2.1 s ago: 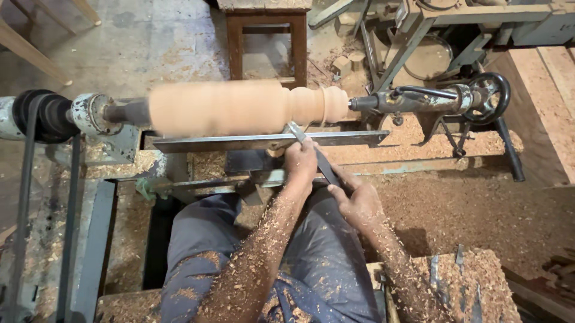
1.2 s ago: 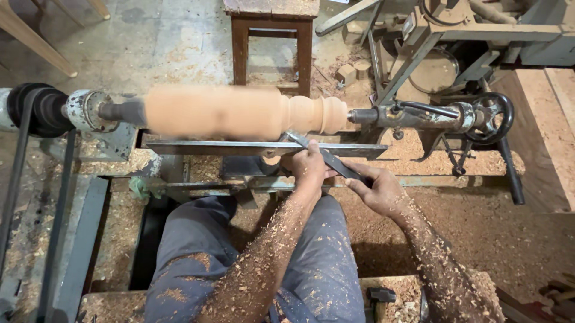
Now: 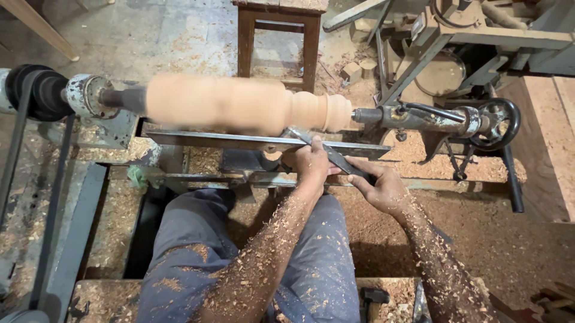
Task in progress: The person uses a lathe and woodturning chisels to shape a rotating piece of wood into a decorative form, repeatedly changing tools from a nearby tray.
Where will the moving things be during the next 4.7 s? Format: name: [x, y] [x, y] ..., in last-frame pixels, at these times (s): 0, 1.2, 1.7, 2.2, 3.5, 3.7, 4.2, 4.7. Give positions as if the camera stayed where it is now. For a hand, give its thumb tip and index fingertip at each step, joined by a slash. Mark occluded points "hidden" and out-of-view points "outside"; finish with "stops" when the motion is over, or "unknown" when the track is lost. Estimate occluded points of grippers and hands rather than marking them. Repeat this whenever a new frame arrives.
long flat steel woodturning chisel: [345, 167] [324, 182] [308, 190] [298, 194] [262, 208] [253, 201] [238, 193] [255, 202]
left hand: [318, 137]/[327, 149] [309, 143]/[314, 160] [299, 150]/[304, 165] [294, 151]/[298, 169] [248, 230]/[255, 252] [238, 219]/[242, 241] [222, 207]/[223, 230] [243, 222]/[247, 242]
right hand: [349, 180]/[348, 160] [323, 196]/[330, 177] [303, 205]/[314, 186] [289, 208]/[303, 188] [288, 152]/[279, 158] [285, 146]/[275, 151] [278, 140]/[269, 147] [282, 147]/[274, 153]

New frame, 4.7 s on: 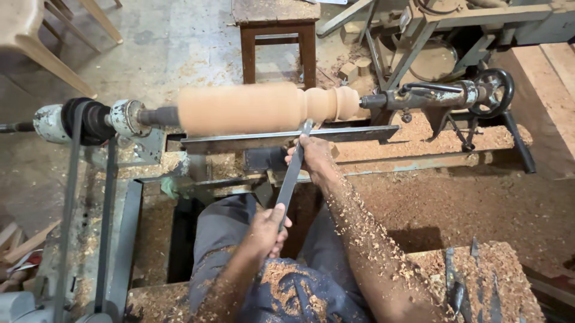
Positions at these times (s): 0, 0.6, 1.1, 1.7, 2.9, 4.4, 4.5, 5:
long flat steel woodturning chisel: [287, 188] [337, 200] [384, 180] [380, 169] [420, 154] [384, 172] [393, 175] [442, 201]
left hand: [280, 205]/[286, 224] [345, 224]/[354, 237] [366, 146]/[371, 153] [354, 128]/[362, 135] [363, 122]/[372, 131] [358, 134]/[362, 147] [369, 143]/[364, 156] [414, 221]/[395, 221]
right hand: [303, 136]/[296, 144] [335, 137]/[325, 145] [370, 173]/[382, 160] [382, 181]/[383, 162] [413, 155]/[406, 139] [383, 183]/[386, 164] [392, 189]/[393, 170] [461, 161]/[493, 148]

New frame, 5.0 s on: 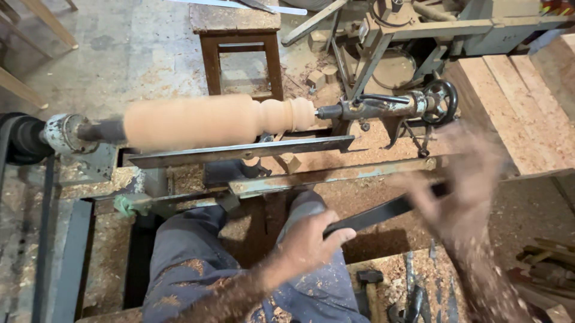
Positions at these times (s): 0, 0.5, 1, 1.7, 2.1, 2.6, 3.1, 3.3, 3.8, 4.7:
long flat steel woodturning chisel: [377, 214] [351, 212] [329, 211] [334, 205] [336, 199] [338, 202] [303, 215] [295, 213] [277, 208] [296, 207]
left hand: [354, 234]/[339, 235] [351, 247]/[345, 256] [338, 219]/[338, 227] [336, 209]/[348, 222] [339, 202]/[348, 217] [342, 206]/[351, 219] [306, 229]/[317, 237] [294, 224]/[305, 233] [273, 213]/[283, 226] [294, 214]/[306, 225]
right hand: [391, 176]/[416, 164] [380, 130]/[359, 136] [324, 132]/[312, 145] [324, 126]/[314, 142] [319, 124]/[314, 140] [320, 127]/[314, 143] [292, 133]/[282, 148] [294, 130]/[284, 145] [295, 125]/[283, 139] [294, 126]/[285, 139]

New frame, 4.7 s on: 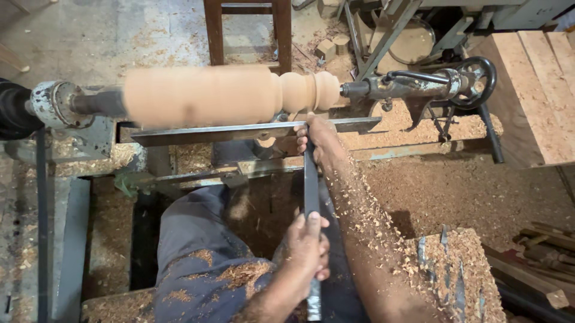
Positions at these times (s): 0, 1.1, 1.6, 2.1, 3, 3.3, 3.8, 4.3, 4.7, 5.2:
long flat steel woodturning chisel: [312, 205] [348, 210] [349, 210] [299, 209] [326, 209] [296, 209] [323, 207] [293, 205] [321, 207] [305, 206]
left hand: [314, 215]/[326, 227] [363, 224]/[366, 229] [365, 223]/[366, 226] [308, 223]/[313, 234] [341, 227]/[343, 233] [305, 222]/[309, 232] [338, 227]/[341, 233] [305, 219]/[308, 229] [337, 224]/[341, 231] [317, 221]/[321, 233]
right hand: [308, 113]/[299, 127] [307, 119]/[302, 138] [306, 121]/[301, 139] [311, 117]/[298, 133] [305, 118]/[298, 135] [311, 117]/[299, 130] [305, 118]/[296, 135] [310, 115]/[296, 131] [305, 117]/[294, 135] [311, 114]/[297, 130]

